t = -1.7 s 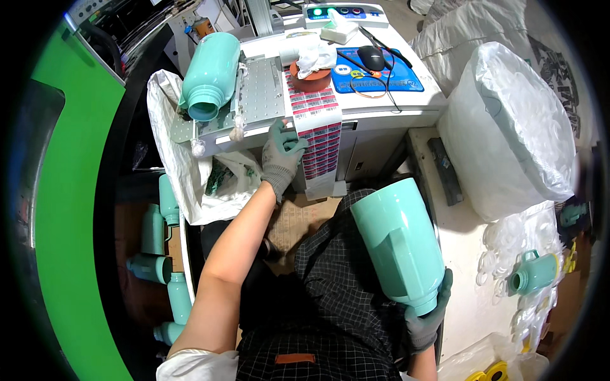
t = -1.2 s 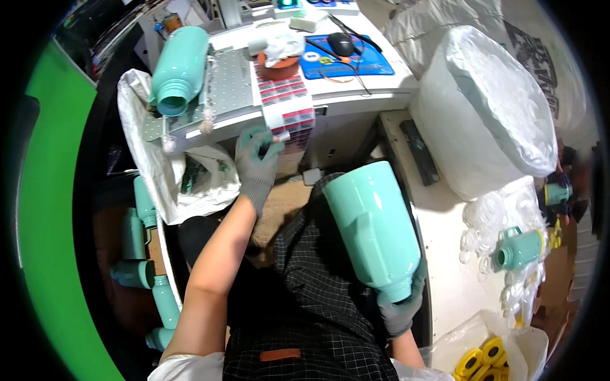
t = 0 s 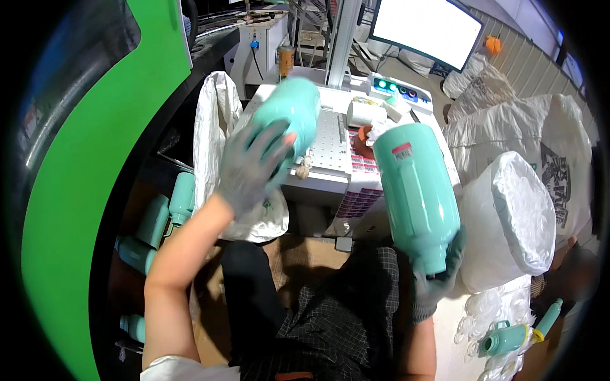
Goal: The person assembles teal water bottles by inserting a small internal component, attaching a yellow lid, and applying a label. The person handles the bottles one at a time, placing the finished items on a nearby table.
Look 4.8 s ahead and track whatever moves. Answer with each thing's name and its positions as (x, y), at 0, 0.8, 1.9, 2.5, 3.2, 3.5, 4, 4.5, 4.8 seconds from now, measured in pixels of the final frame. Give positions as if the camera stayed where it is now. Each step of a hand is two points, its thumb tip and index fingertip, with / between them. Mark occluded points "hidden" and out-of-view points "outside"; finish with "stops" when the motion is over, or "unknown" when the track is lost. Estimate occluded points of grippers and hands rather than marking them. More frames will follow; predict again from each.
teal bottle: (284, 122) (295, 317) (281, 266) (310, 296) (331, 307) (351, 323) (396, 315) (514, 321) (515, 320)
teal bottle: (417, 195) (294, 99) (270, 110) stops
teal bottle: (136, 255) (136, 255) (136, 255) (136, 255) (136, 255) (136, 255) (136, 255) (136, 255) (128, 275)
yellow lid: hidden hidden (426, 331) (397, 295) (384, 304) (403, 336) (439, 314) (506, 320) (505, 319)
left hand: (274, 171)/(288, 142) (291, 317)/(282, 280) (222, 228)/(237, 223) (246, 279)/(257, 272) (265, 292)/(269, 283) (274, 285)/(280, 282) (337, 299)/(341, 274) (209, 296)/(195, 286) (136, 280)/(131, 289)
right hand: (410, 255)/(455, 232) (268, 151)/(266, 121) (443, 342)/(452, 337) (403, 301)/(405, 288) (401, 319)/(398, 300) (448, 296)/(416, 258) (439, 335)/(436, 322) (502, 309)/(502, 298) (421, 297)/(412, 287)

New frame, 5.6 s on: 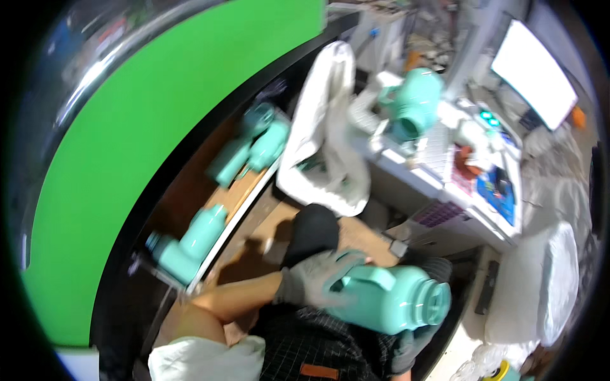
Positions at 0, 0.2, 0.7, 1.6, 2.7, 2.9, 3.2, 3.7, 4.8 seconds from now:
teal bottle: (386, 298) (385, 328) (359, 303) (365, 306) (368, 309) (367, 310) (363, 315) (373, 307) (394, 342)
white plastic ring: hidden hidden hidden hidden (479, 354) (470, 316) hidden hidden hidden
left hand: (350, 300)/(366, 258) (376, 345)/(409, 300) (387, 352)/(411, 333) (357, 330)/(392, 304) (375, 317)/(413, 272) (374, 318)/(410, 269) (376, 312)/(395, 296) (382, 303)/(399, 293) (416, 325)/(429, 304)
right hand: (397, 333)/(429, 297) (379, 341)/(408, 320) (385, 346)/(384, 339) (411, 288)/(417, 283) (467, 354)/(474, 353) (454, 327)/(460, 324) (380, 311)/(392, 302) (363, 318)/(384, 304) (407, 368)/(407, 351)

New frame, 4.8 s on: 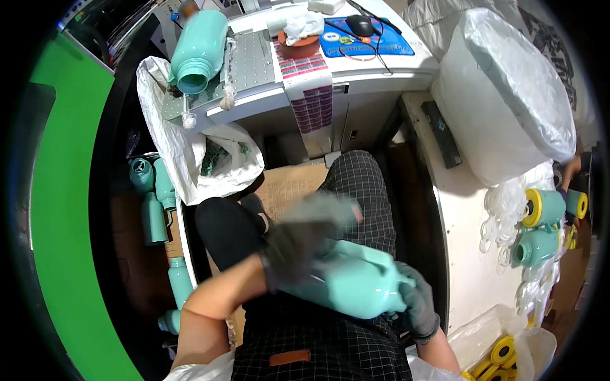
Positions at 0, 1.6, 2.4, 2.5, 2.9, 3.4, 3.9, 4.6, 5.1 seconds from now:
teal bottle: (199, 50) (199, 50) (173, 83) (142, 170) (236, 268) (269, 257) (294, 253) (276, 231) (307, 237)
teal bottle: (351, 279) (388, 202) (358, 83) (300, 53) (183, 52) (191, 54) stops
yellow lid: hidden hidden hidden hidden hidden hidden hidden (490, 349) (391, 236)
red barcode label: hidden (358, 172) (323, 44) (252, 31) hidden hidden hidden hidden hidden
left hand: (355, 251)/(355, 218) (348, 173)/(351, 170) (199, 129)/(185, 104) (205, 205)/(162, 188) (283, 273)/(253, 231) (269, 263)/(247, 225) (268, 220)/(260, 190) (223, 193)/(228, 176) (239, 223)/(256, 214)
right hand: (400, 289)/(397, 265) (381, 270)/(424, 236) (382, 158)/(430, 116) (327, 125)/(373, 70) (195, 94)/(178, 63) (236, 139)/(230, 100) (497, 338)/(503, 339) (480, 343)/(490, 346) (371, 252)/(394, 208)

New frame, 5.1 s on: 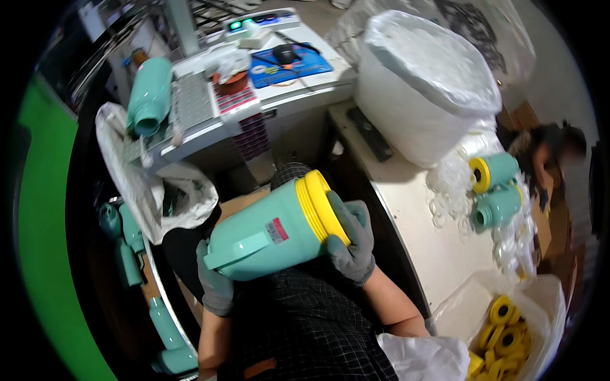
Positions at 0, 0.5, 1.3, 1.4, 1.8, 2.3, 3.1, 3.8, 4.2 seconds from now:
teal bottle: (262, 236) (266, 243) (526, 155) (511, 140) hidden hidden (497, 165) stops
teal bottle: (132, 229) (132, 229) (132, 229) (132, 229) (132, 229) (130, 242) (266, 273) (236, 281) (232, 270)
yellow lid: (322, 210) (337, 220) (502, 176) (490, 162) hidden hidden (480, 171) stops
red barcode label: (276, 230) (301, 252) hidden hidden hidden hidden hidden hidden hidden
left hand: (206, 245)/(219, 236) (202, 252)/(207, 241) (297, 277)/(264, 236) (274, 269)/(237, 234) (142, 253)/(146, 254) (144, 246)/(138, 245) (301, 284)/(302, 230) (282, 305)/(272, 256) (262, 303)/(252, 253)
right hand: (321, 240)/(331, 198) (343, 244)/(339, 210) (487, 180)/(485, 169) (492, 171)/(486, 162) (329, 188)/(320, 180) (281, 205)/(277, 203) (328, 266)/(319, 257) (340, 213)/(338, 184) (265, 216)/(266, 196)

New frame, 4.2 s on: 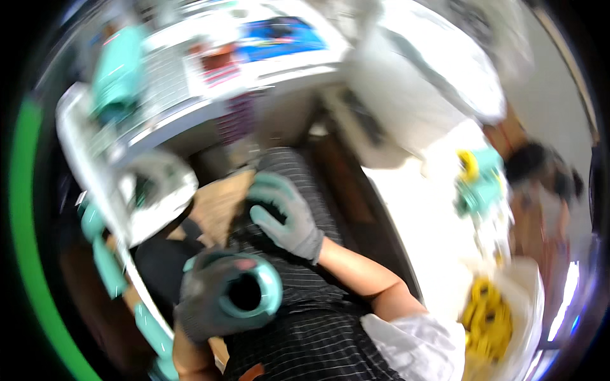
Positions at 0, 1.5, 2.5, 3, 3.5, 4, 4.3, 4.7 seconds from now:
teal bottle: (243, 288) (289, 271) (280, 292) (281, 286) (276, 297) (332, 278) (347, 183) (343, 190)
white plastic ring: hidden (439, 190) (270, 234) (275, 262) (279, 288) hidden hidden hidden
left hand: (271, 312)/(257, 262) (288, 275)/(291, 233) (279, 282)/(273, 259) (269, 274)/(271, 258) (267, 265)/(268, 255) (316, 257)/(305, 221) (232, 128)/(221, 124) (232, 132)/(220, 114)
right hand: (260, 213)/(261, 190) (437, 198)/(435, 194) (281, 275)/(275, 254) (278, 301)/(277, 278) (282, 304)/(290, 288) (366, 276)/(355, 247) (376, 243)/(400, 199) (363, 251)/(395, 209)

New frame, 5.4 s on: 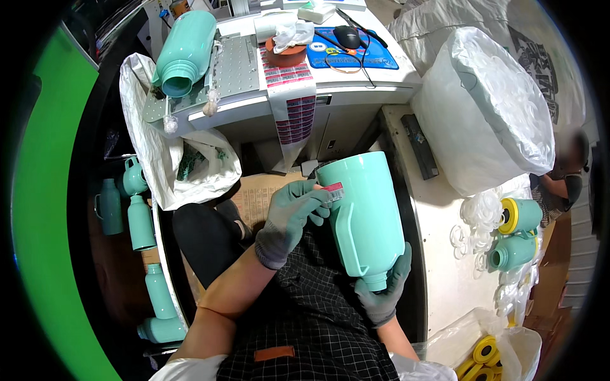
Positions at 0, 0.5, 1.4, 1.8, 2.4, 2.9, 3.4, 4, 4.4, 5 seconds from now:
teal bottle: (186, 52) (186, 52) (234, 270) (232, 272) (254, 263) (270, 258) (264, 265) (296, 234) (286, 251) (325, 271)
teal bottle: (363, 218) (368, 217) (178, 50) (182, 51) (177, 55) stops
yellow lid: hidden hidden hidden hidden (492, 344) (492, 344) (486, 344) (437, 252) (364, 271) (397, 241)
red barcode label: (333, 191) (351, 185) hidden hidden hidden hidden hidden hidden hidden hidden
left hand: (319, 193)/(324, 193) (289, 188)/(275, 185) (264, 272)/(231, 227) (264, 276)/(239, 232) (238, 262)/(224, 223) (247, 232)/(245, 199) (232, 233)/(229, 210) (217, 226)/(229, 214) (240, 250)/(231, 232) (247, 276)/(237, 250)
right hand: (357, 281)/(401, 252) (364, 280)/(411, 246) (190, 98)/(172, 60) (184, 94)/(165, 71) (197, 146)/(190, 111) (479, 321)/(488, 322) (475, 340)/(482, 342) (411, 241)/(425, 221) (346, 274)/(362, 243) (373, 251)/(386, 230)

